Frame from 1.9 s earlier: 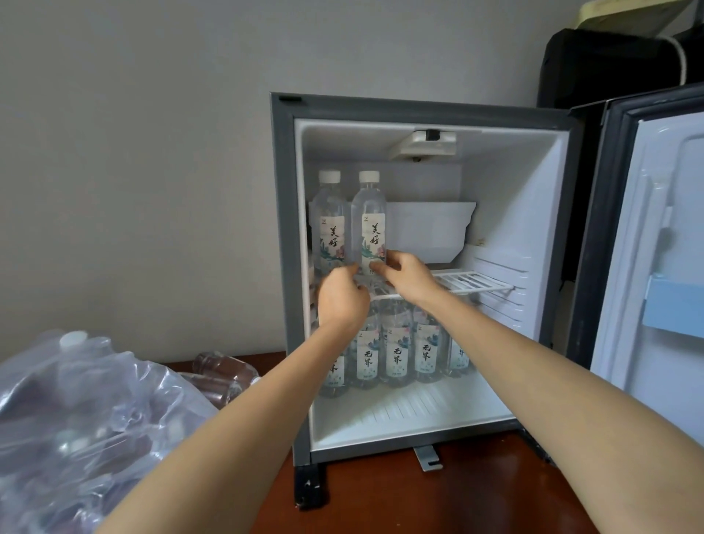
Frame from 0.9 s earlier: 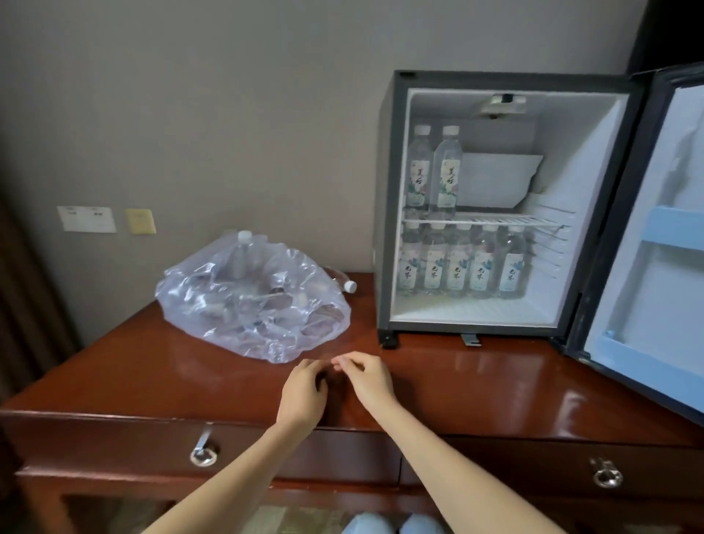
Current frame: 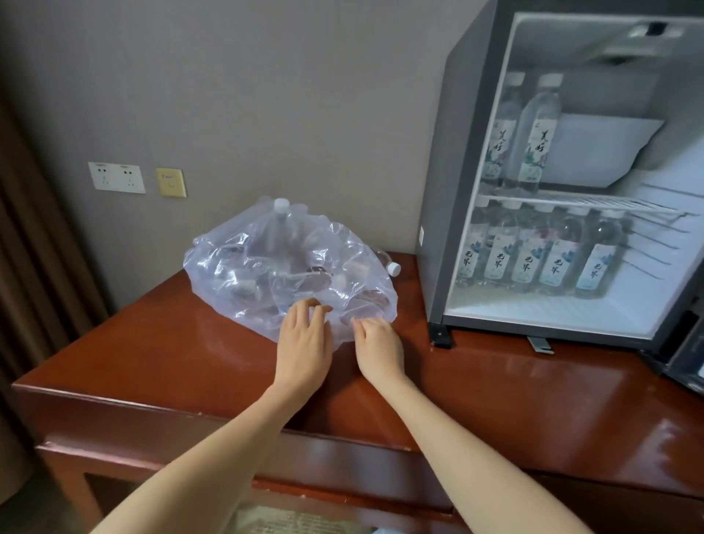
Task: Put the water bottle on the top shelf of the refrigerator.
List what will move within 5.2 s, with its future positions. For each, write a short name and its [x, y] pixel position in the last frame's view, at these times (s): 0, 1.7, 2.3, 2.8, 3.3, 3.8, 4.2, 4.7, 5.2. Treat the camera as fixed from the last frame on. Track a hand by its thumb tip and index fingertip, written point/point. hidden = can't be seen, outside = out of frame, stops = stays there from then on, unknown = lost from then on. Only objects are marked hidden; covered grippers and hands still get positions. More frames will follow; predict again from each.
clear water bottle with white cap: hidden hidden [336, 302] [354, 295] [378, 295] [386, 289] [360, 269] [375, 286] [394, 292]
translucent plastic bag: [288, 272] [282, 277] [272, 275] stops
left hand: [319, 327]/[323, 314] [324, 305]/[341, 271] [331, 295]/[342, 287] [325, 282]/[337, 279] [374, 309]/[371, 274] [387, 310]/[371, 274] [377, 279]/[371, 276] [370, 284]/[376, 300] [399, 315]/[384, 295]
right hand: [358, 317]/[353, 325] [337, 292]/[343, 287] [335, 307]/[347, 302] [362, 288]/[379, 307] [404, 273]/[393, 287] [409, 254]/[408, 280] [381, 269]/[378, 268] [392, 282]/[375, 286] [408, 294]/[388, 297]

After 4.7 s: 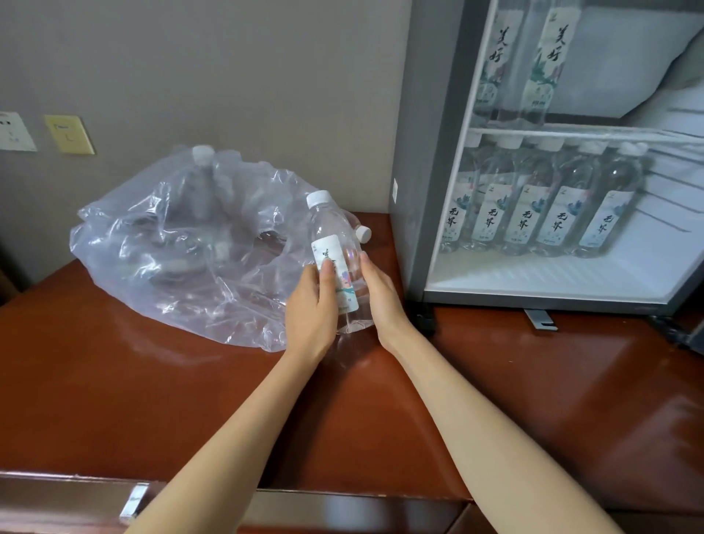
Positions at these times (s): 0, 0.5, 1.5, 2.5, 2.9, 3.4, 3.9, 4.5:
clear water bottle with white cap: [336, 262] [363, 272] [578, 304] [613, 245] outside [638, 23] [616, 30] [618, 30]
left hand: [326, 260]/[337, 279] [366, 302]/[347, 274] [541, 328]/[553, 289] [574, 293]/[557, 232] [685, 68]/outside [610, 104]/[584, 54] [557, 113]/[574, 110] [552, 119]/[583, 103]
right hand: [358, 254]/[336, 260] [379, 271]/[353, 275] [551, 294]/[513, 296] [571, 263]/[550, 261] [700, 25]/[663, 34] [595, 85]/[596, 75] [567, 95]/[578, 76] [565, 98]/[582, 83]

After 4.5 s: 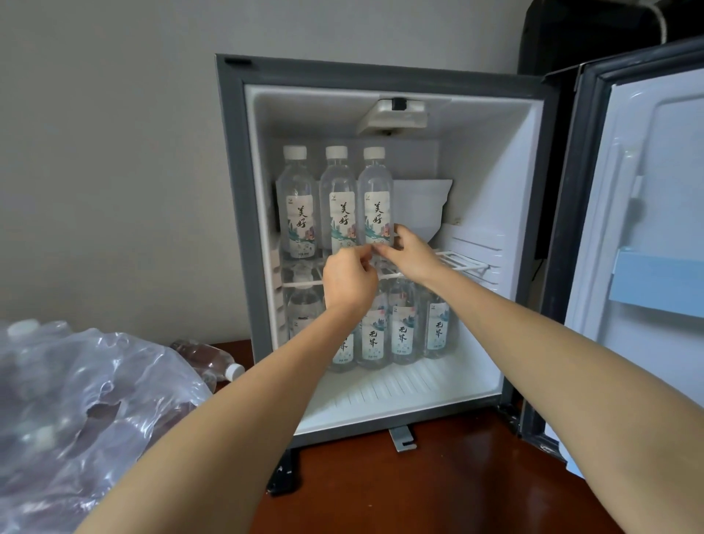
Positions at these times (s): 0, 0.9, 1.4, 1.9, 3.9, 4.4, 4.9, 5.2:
clear water bottle with white cap: hidden hidden hidden hidden hidden hidden [33, 525] outside
translucent plastic bag: [88, 418] [88, 418] [88, 418] [88, 418] [45, 467] [38, 466] [8, 496] [4, 495]
left hand: [355, 266]/[377, 250] outside/[267, 480] outside outside outside outside/[14, 469] outside outside/[106, 506]
right hand: [368, 244]/[384, 228] [288, 498]/[286, 468] outside outside/[108, 519] unknown

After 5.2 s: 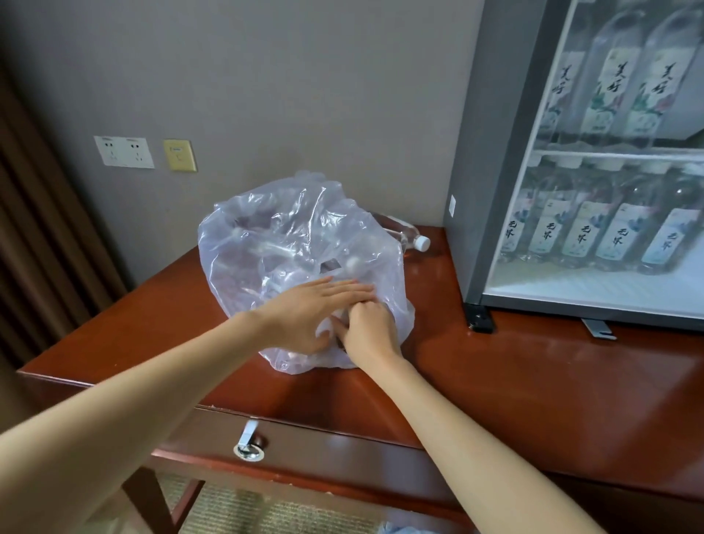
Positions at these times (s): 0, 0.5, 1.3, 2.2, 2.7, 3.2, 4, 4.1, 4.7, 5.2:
clear water bottle with white cap: [324, 303] [335, 307] [397, 282] [384, 266] [415, 264] [422, 275] [455, 312] [473, 321] [626, 346] [646, 316]
left hand: [328, 330]/[374, 290] [332, 326]/[369, 299] [373, 300]/[390, 256] [400, 299]/[380, 271] [403, 325]/[388, 290] [409, 278]/[411, 254] [460, 339]/[437, 287] [479, 349]/[451, 293] [648, 393]/[594, 322] [654, 342]/[609, 296]
right hand: [332, 307]/[346, 305] [345, 313]/[353, 294] [413, 253]/[412, 263] [394, 260]/[383, 254] [404, 259]/[415, 250] [444, 251]/[400, 261] [464, 302]/[438, 298] [478, 317]/[450, 308] [650, 347]/[577, 335] [645, 324]/[626, 304]

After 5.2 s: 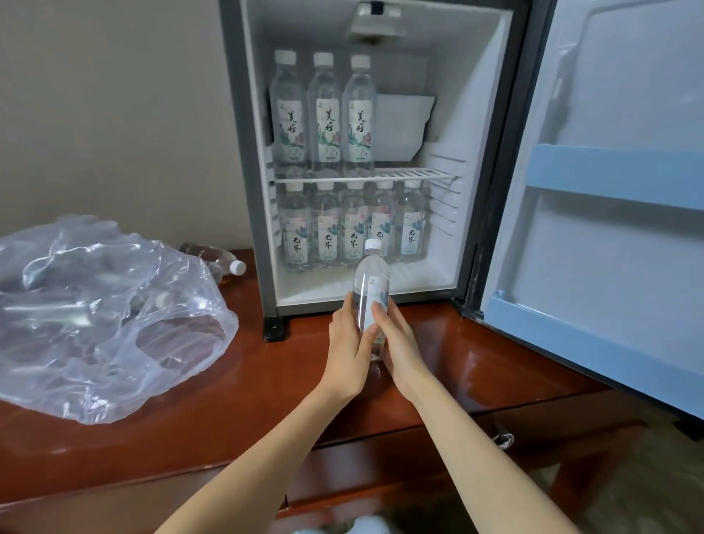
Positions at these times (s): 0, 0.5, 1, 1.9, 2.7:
clear water bottle with white cap: [372, 299] [388, 244] [398, 107] [389, 114] [387, 116]
left hand: [374, 319]/[351, 289] [387, 278]/[376, 240] [403, 152]/[381, 107] [388, 163]/[386, 164] [375, 170]/[388, 165]
right hand: [368, 307]/[364, 293] [382, 260]/[382, 247] [395, 136]/[410, 110] [394, 142]/[399, 121] [395, 160]/[404, 159]

